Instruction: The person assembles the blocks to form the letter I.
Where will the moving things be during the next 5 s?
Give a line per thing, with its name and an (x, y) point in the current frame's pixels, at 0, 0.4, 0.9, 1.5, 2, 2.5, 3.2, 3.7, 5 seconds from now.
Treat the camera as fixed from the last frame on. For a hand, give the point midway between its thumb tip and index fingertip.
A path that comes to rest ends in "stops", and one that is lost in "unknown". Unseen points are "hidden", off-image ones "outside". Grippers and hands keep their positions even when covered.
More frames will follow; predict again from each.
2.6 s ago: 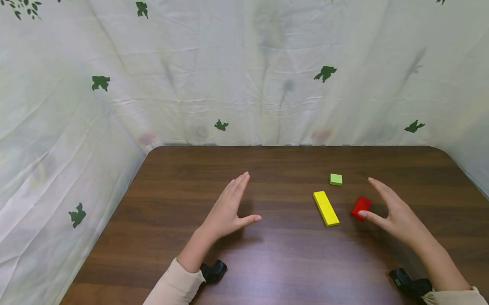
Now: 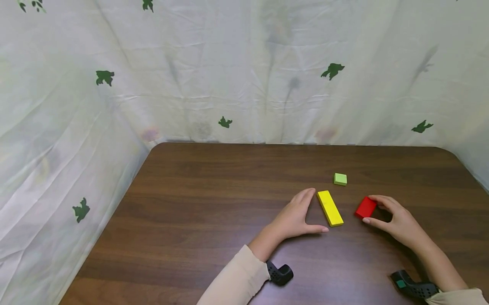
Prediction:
long yellow block: (330, 208) (330, 208) (331, 209) (332, 207) (328, 205) (317, 205) (304, 206) (297, 208) (288, 209)
left hand: (314, 208) (319, 207) (321, 207) (322, 205) (318, 204) (308, 204) (294, 205) (288, 206) (278, 208)

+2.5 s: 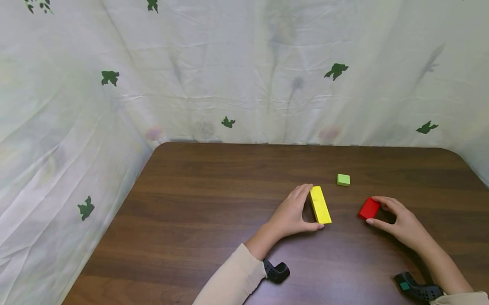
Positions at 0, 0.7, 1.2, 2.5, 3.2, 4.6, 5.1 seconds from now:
long yellow block: (320, 205) (307, 206) (300, 208) (291, 209) stops
red block: (369, 209) (369, 209) (369, 209) (369, 209) (369, 208) (333, 211) (320, 217)
left hand: (310, 204) (297, 205) (290, 206) (281, 208) stops
right hand: (362, 209) (363, 209) (362, 209) (361, 209) (362, 209) (328, 213) (314, 219)

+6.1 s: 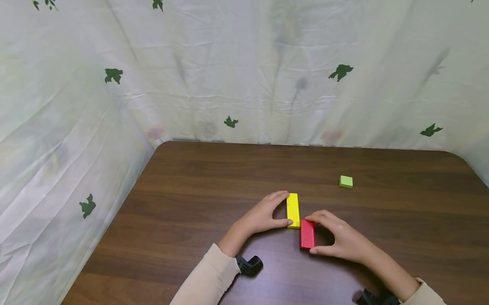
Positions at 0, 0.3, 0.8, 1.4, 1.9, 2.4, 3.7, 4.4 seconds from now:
red block: (307, 235) (304, 239) (301, 243) (298, 245) (297, 246) (296, 243) stops
right hand: (300, 235) (296, 239) (293, 243) (290, 246) (292, 248) (290, 246) stops

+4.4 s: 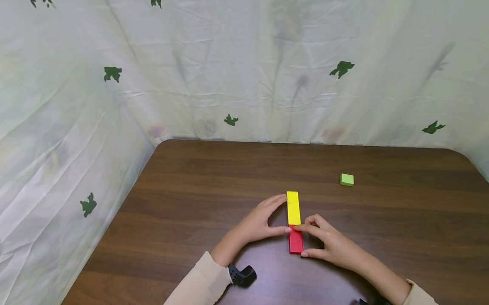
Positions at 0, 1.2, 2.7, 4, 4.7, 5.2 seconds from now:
right hand: (290, 241) (297, 226) (331, 179) (340, 178) (340, 178) (336, 176)

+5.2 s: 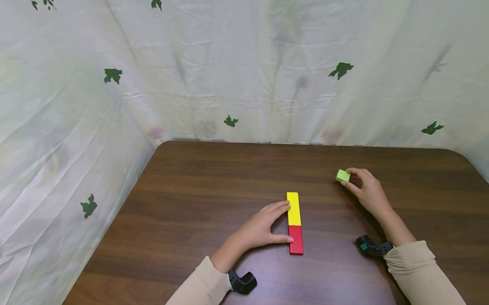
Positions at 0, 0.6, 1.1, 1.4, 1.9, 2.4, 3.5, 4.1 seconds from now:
small green block: (342, 176) (336, 174) (327, 173) (322, 175) (315, 176) (311, 177) (299, 179) (296, 180)
right hand: (336, 177) (329, 176) (321, 175) (316, 175) (308, 177) (305, 178) (293, 180) (288, 181)

